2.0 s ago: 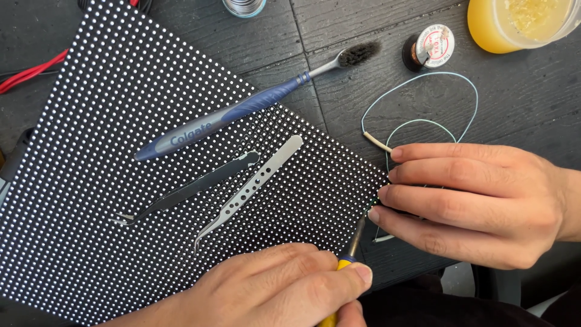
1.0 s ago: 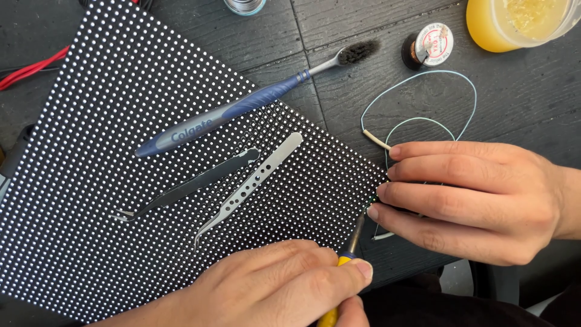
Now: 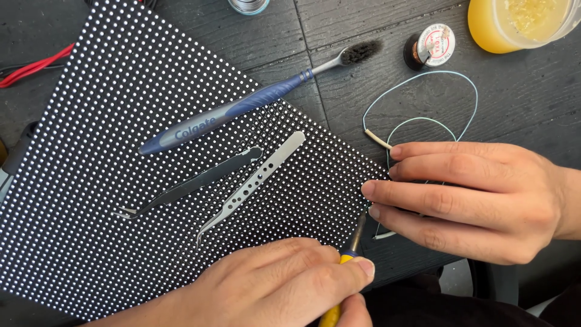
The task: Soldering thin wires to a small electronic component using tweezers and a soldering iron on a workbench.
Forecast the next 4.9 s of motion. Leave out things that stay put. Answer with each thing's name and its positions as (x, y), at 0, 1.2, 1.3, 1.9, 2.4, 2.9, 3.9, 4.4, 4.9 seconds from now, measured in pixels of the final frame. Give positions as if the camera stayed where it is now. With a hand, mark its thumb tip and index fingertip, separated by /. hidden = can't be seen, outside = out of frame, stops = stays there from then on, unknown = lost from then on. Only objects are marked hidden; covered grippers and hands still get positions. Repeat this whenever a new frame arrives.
left hand: (350, 298)/(364, 271) (358, 298)/(367, 273) (360, 298)/(368, 272) (351, 303)/(366, 272) (348, 299)/(368, 273) (359, 296)/(368, 270) (367, 290)/(368, 271) (364, 290)/(370, 270) (356, 298)/(370, 272)

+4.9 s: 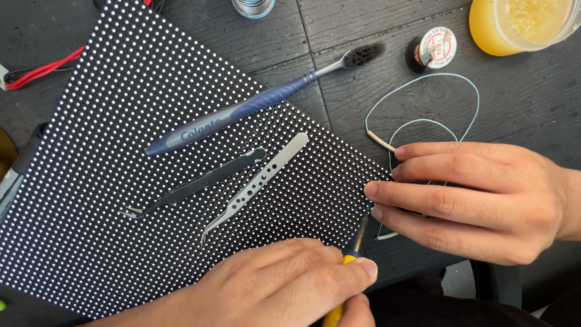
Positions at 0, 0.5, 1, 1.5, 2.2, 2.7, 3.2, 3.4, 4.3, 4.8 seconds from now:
left hand: (353, 296)/(367, 269) (357, 284)/(368, 266) (358, 280)/(367, 265) (353, 278)/(364, 271) (354, 278)/(365, 269) (354, 277)/(366, 270) (354, 279)/(367, 273) (351, 277)/(367, 269) (356, 277)/(368, 271) (357, 280)/(368, 273)

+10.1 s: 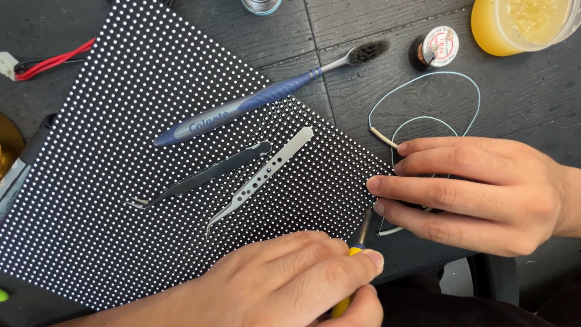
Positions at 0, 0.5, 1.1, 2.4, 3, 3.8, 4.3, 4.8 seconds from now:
yellow-handled soldering iron: (356, 249) (355, 250) (352, 251) (349, 250) (348, 244) (346, 244) stops
left hand: (361, 267)/(371, 261) (359, 268)/(370, 261) (355, 266)/(366, 266) (351, 284)/(361, 277) (362, 299)/(351, 292) (357, 295)/(350, 294) (357, 296)/(349, 295) (347, 285)/(350, 293)

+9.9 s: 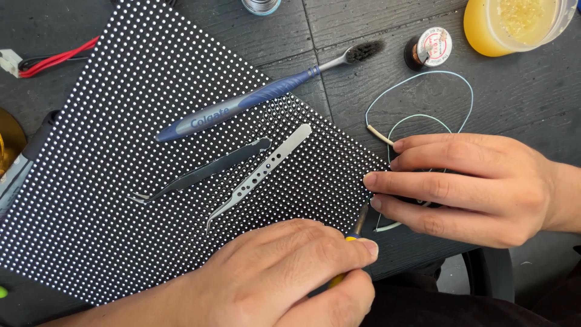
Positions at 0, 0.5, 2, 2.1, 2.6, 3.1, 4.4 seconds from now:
left hand: (351, 273)/(360, 282) (353, 278)/(364, 265) (359, 276)/(366, 271) (356, 276)/(363, 277) (357, 277)/(362, 280) (357, 278)/(360, 289) (356, 273)/(356, 289)

